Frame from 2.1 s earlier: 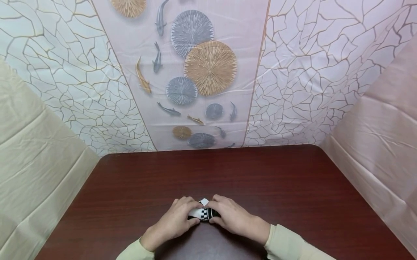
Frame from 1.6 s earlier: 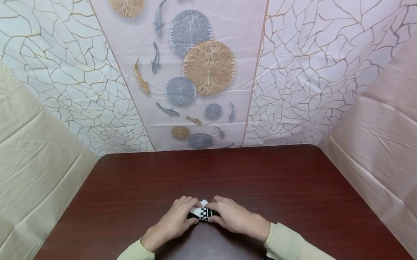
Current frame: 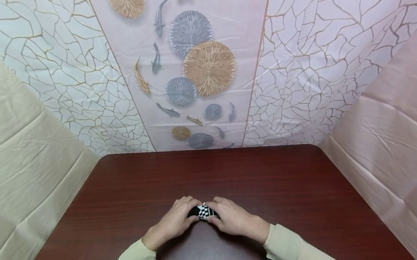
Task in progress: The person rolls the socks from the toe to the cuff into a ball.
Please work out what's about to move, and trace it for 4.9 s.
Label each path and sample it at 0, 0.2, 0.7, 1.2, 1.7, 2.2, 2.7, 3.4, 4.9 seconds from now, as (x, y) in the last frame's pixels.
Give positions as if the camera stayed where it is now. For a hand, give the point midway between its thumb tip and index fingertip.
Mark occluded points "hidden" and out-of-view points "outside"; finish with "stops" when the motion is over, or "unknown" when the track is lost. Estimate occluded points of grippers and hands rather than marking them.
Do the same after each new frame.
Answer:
black and white checkered socks: (203, 212) (203, 212) (203, 212) (204, 212) (203, 212) (204, 210) (204, 211) (205, 202) (208, 196)
left hand: (205, 211) (205, 210) (207, 212) (207, 212) (207, 211) (209, 212) (207, 210) (203, 196) (208, 198)
right hand: (209, 211) (210, 212) (211, 213) (210, 214) (209, 213) (207, 211) (209, 210) (209, 202) (210, 197)

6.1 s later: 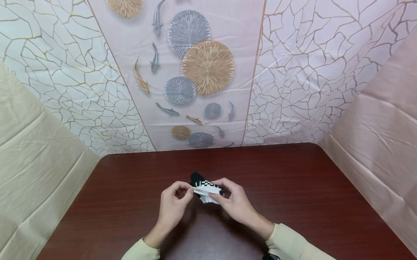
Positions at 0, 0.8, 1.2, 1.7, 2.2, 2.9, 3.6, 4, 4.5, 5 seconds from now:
black and white checkered socks: (206, 188) (209, 188) (210, 181) (209, 176) (206, 179) (206, 184) (202, 194) (206, 188) (208, 185) (207, 179)
left hand: (197, 188) (203, 189) (207, 188) (202, 181) (198, 176) (200, 177) (199, 183) (205, 184) (212, 196) (203, 179)
right hand: (214, 189) (218, 182) (220, 175) (222, 171) (218, 177) (215, 183) (211, 191) (217, 181) (218, 176) (219, 176)

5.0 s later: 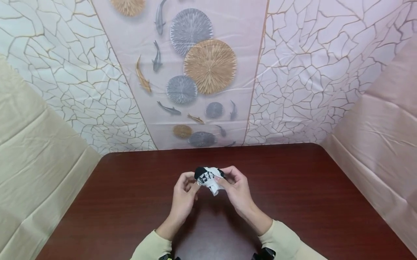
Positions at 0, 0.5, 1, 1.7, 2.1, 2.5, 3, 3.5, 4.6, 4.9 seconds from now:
left hand: (204, 178) (207, 180) (207, 175) (212, 184) (213, 181) (215, 186) (212, 189) (211, 180) (207, 176) (207, 177)
right hand: (220, 175) (220, 176) (220, 178) (218, 176) (222, 175) (227, 173) (229, 171) (230, 170) (228, 171) (226, 174)

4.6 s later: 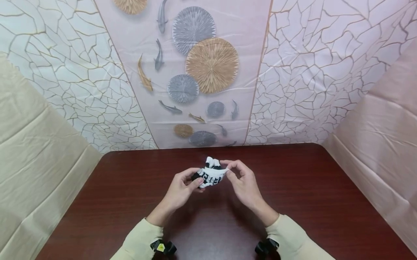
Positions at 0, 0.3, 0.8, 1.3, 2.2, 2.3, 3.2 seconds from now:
black and white checkered socks: (210, 174) (209, 176) (210, 182) (210, 179) (208, 182) (208, 183) (217, 186)
left hand: (208, 175) (208, 176) (209, 179) (210, 176) (212, 180) (212, 181) (215, 182)
right hand: (230, 171) (227, 174) (227, 179) (225, 175) (220, 173) (220, 174) (225, 174)

